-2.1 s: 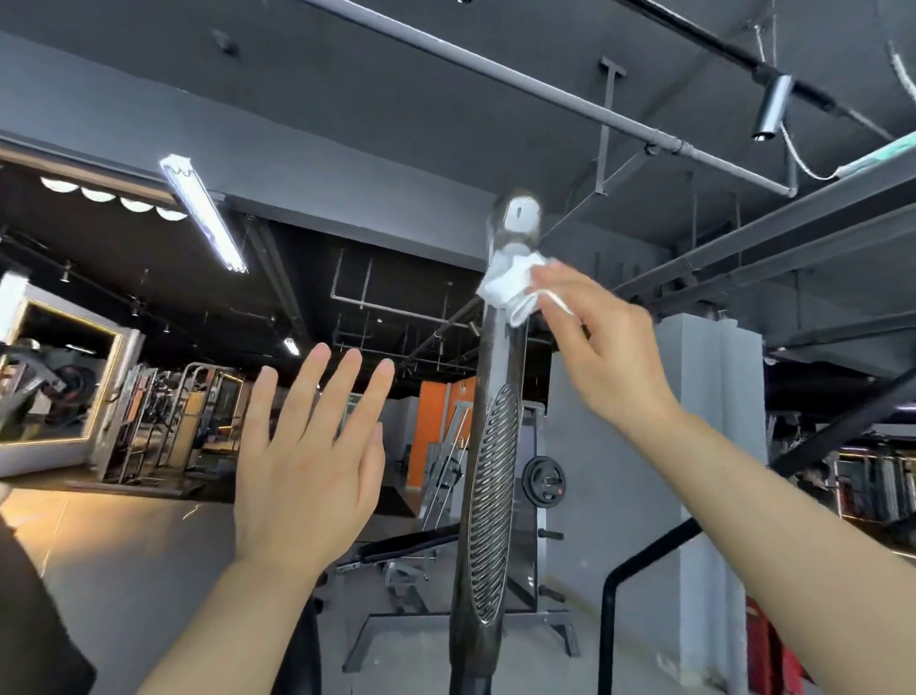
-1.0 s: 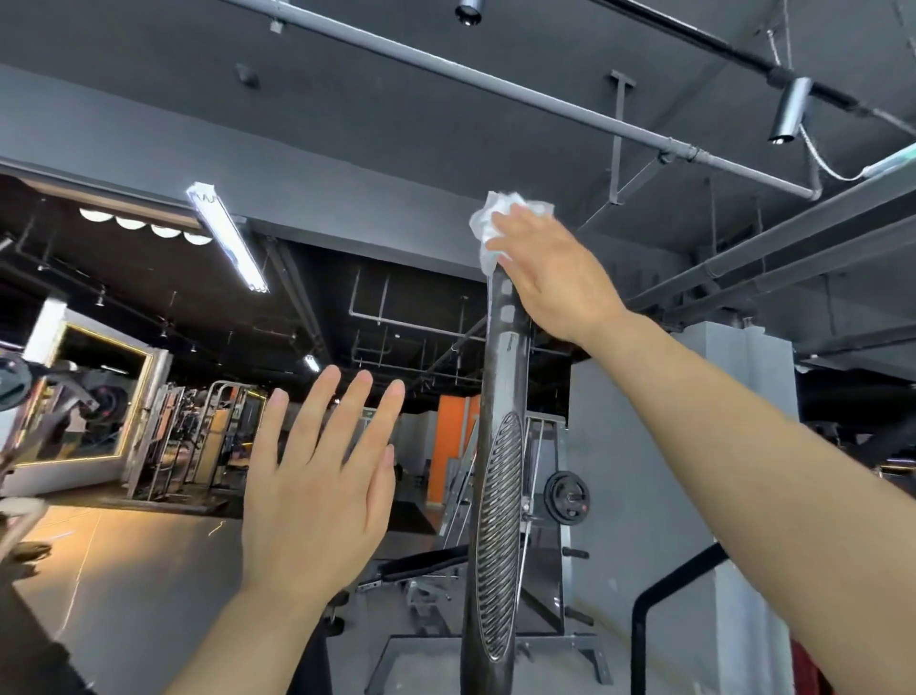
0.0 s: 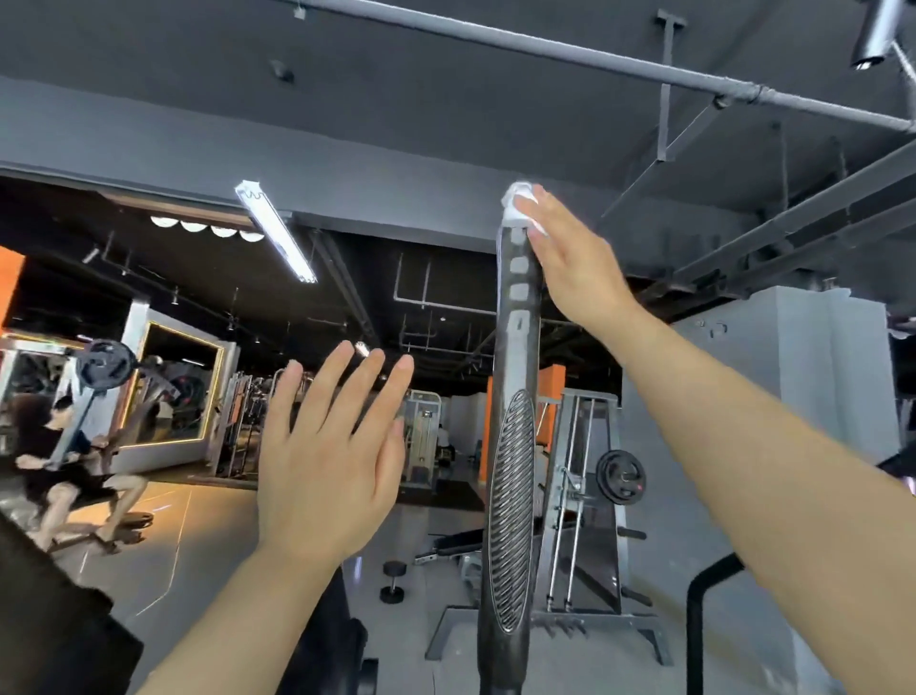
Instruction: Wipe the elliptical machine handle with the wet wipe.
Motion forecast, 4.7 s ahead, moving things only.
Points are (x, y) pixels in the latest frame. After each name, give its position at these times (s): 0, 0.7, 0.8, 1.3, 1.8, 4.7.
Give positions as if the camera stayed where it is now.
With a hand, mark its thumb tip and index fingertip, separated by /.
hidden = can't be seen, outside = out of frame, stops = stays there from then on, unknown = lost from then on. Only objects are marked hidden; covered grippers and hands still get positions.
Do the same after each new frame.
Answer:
white wet wipe: (521, 205) (492, 544) (486, 603) (528, 521) (540, 546) (522, 647)
left hand: (387, 409)/(393, 354) (456, 609)/(451, 539) (467, 616)/(468, 556) (541, 606)/(519, 545) (560, 543)/(519, 486) (546, 656)/(522, 586)
right hand: (537, 226)/(516, 203) (509, 625)/(480, 580) (513, 680)/(475, 639) (522, 587)/(517, 527) (552, 576)/(537, 519) outside/(525, 657)

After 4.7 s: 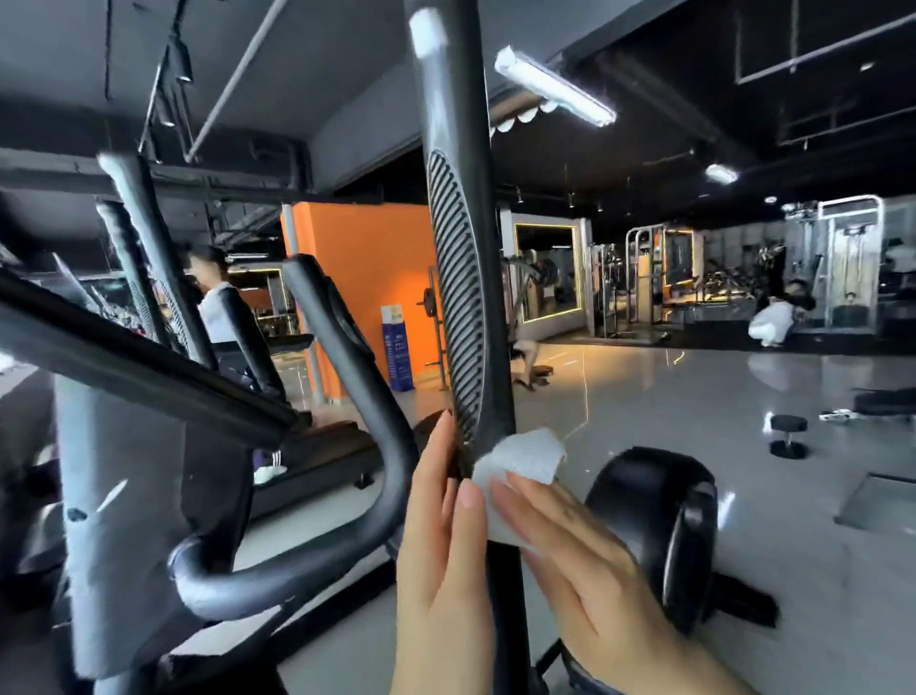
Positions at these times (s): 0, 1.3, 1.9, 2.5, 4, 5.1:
white wet wipe: (518, 476) (604, 601) (504, 595) (571, 569) (761, 674) (632, 505)
left hand: (476, 481)/(460, 406) (571, 590)/(589, 607) (492, 586)/(494, 599) (571, 568)/(568, 572) (717, 656)/(728, 649) (617, 491)/(637, 476)
right hand: (520, 547)/(493, 482) (583, 558)/(606, 586) (502, 582)/(495, 592) (560, 568)/(567, 569) (732, 667)/(703, 653) (598, 477)/(580, 459)

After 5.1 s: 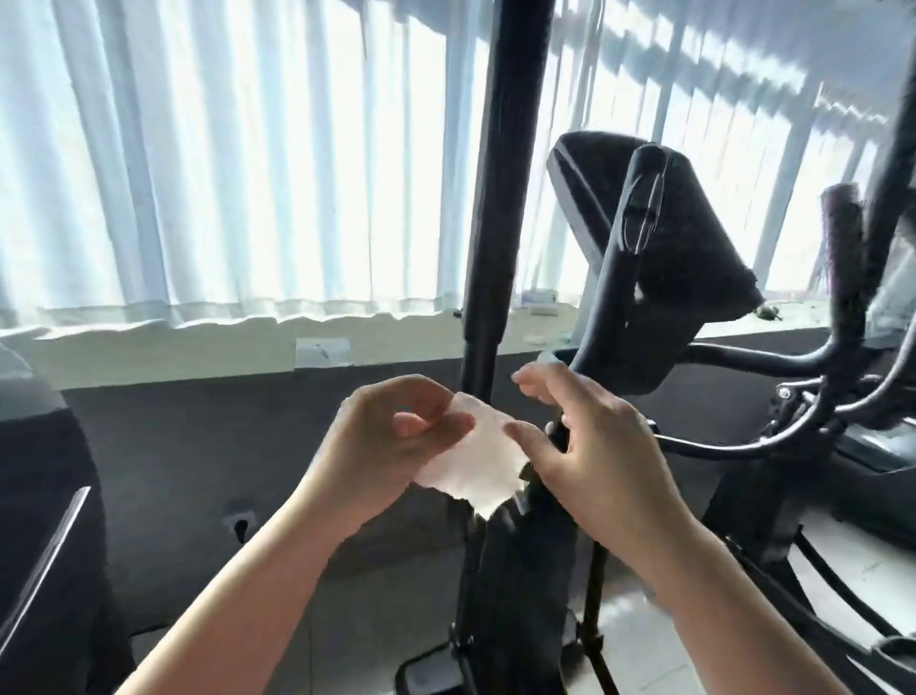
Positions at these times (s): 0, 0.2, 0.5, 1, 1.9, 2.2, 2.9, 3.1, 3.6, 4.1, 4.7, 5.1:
white wet wipe: (475, 456) (511, 291) (564, 3) outside outside (506, 125) (467, 301) (445, 430) (451, 369) (451, 481) (450, 493) (450, 385)
left hand: (471, 416)/(467, 415) (520, 255)/(510, 257) outside outside outside (456, 92)/(476, 116) (379, 354)/(402, 351) (368, 419)/(402, 416) (362, 470)/(406, 467) (370, 552)/(399, 539) (354, 602)/(381, 585) (415, 534)/(429, 515)
right hand: (503, 418)/(507, 384) (470, 356)/(507, 245) (566, 40)/outside outside outside (527, 144)/(492, 118) (474, 315)/(457, 296) (451, 446)/(436, 439) (444, 395)/(449, 369) (471, 499)/(445, 493) (450, 533)/(447, 510) (455, 416)/(439, 397)

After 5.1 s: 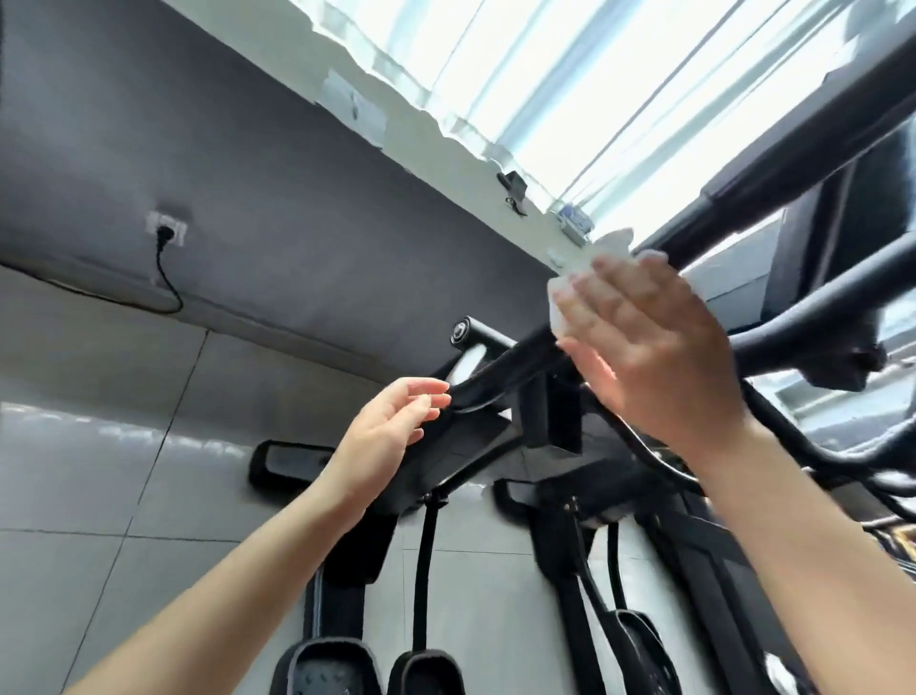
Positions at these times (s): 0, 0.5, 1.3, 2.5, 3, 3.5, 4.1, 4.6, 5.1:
white wet wipe: (594, 275) (510, 342) (588, 330) (436, 374) (499, 342) (318, 393) (323, 298) (404, 250) (473, 294)
left hand: (424, 398)/(451, 389) (492, 353)/(501, 326) (565, 345)/(528, 323) (387, 331)/(440, 352) (349, 325)/(418, 358) (322, 342)/(343, 359) (316, 288)/(308, 290) (401, 227)/(390, 245) (473, 274)/(470, 281)
right hand: (572, 314)/(567, 278) (507, 389)/(485, 360) (551, 358)/(583, 321) (479, 422)/(463, 386) (518, 384)/(499, 352) (343, 377)/(322, 368) (332, 285)/(324, 288) (423, 255)/(414, 252) (483, 305)/(482, 307)

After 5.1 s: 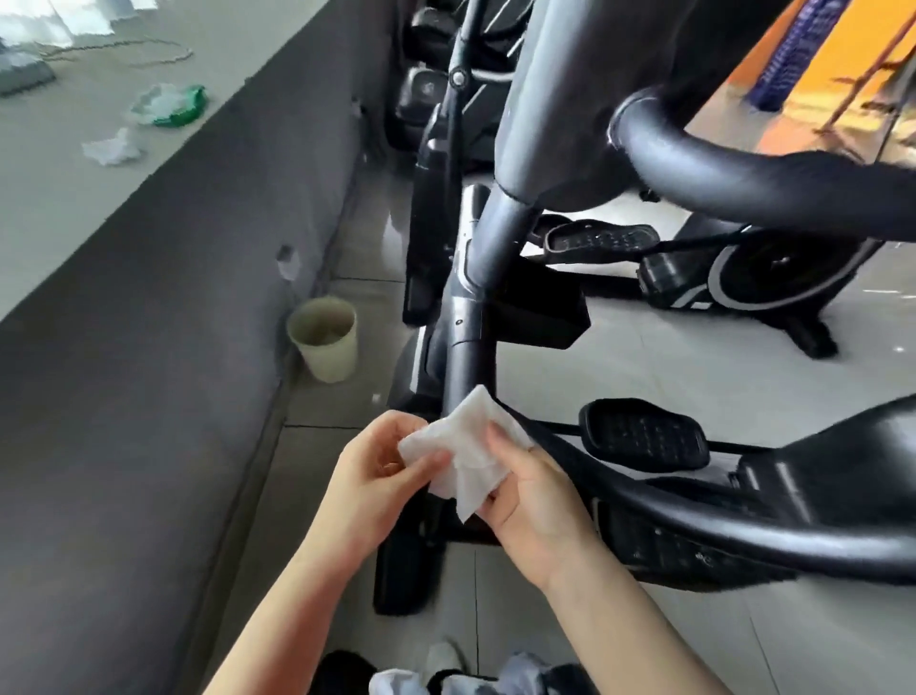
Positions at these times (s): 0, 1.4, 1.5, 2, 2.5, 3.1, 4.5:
white wet wipe: (467, 447) outside outside outside outside outside outside
left hand: (451, 455)/(438, 449) (874, 197)/(905, 127) (865, 196)/(900, 129) (865, 192)/outside (865, 186)/outside (853, 198)/outside (857, 194)/outside
right hand: (482, 426)/(457, 416) outside outside outside outside outside outside

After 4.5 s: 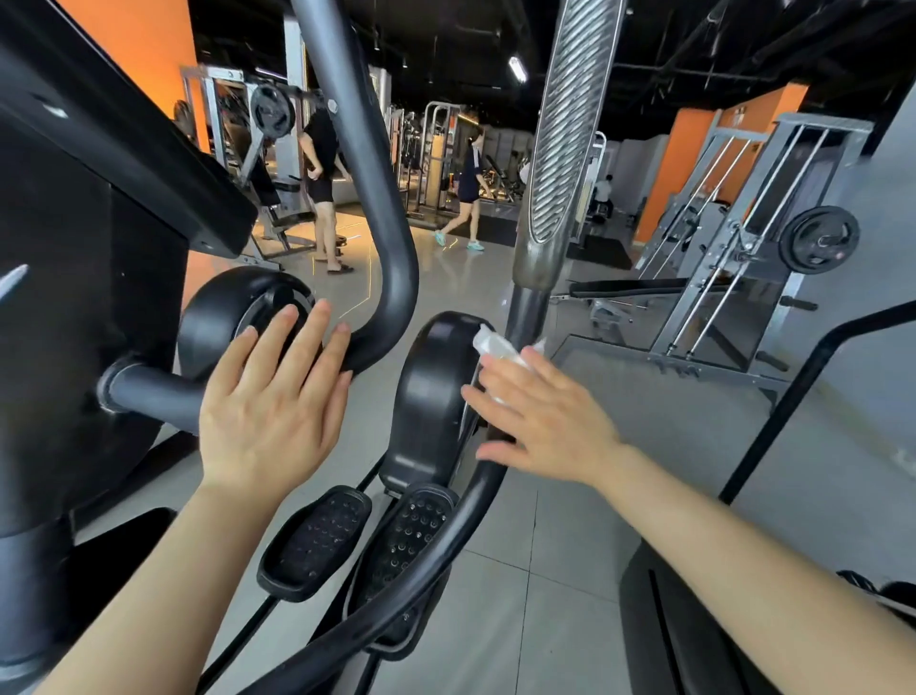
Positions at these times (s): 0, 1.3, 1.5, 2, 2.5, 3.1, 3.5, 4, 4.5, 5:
white wet wipe: (501, 354) (406, 562) (405, 580) (276, 650) outside outside (308, 643) (402, 572) (391, 574) (493, 447)
left hand: (333, 365)/(328, 321) (230, 666)/(233, 634) (214, 656)/(218, 624) (158, 683)/(177, 645) outside/(146, 638) outside/(83, 654) outside/(106, 649) (208, 671)/(229, 603) (203, 678)/(233, 610) (249, 501)/(279, 449)
right hand: (480, 426)/(490, 383) (389, 591)/(387, 580) (432, 598)/(402, 568) outside/(235, 689) outside outside outside (381, 586)/(396, 584) (376, 602)/(380, 593) (515, 465)/(508, 440)

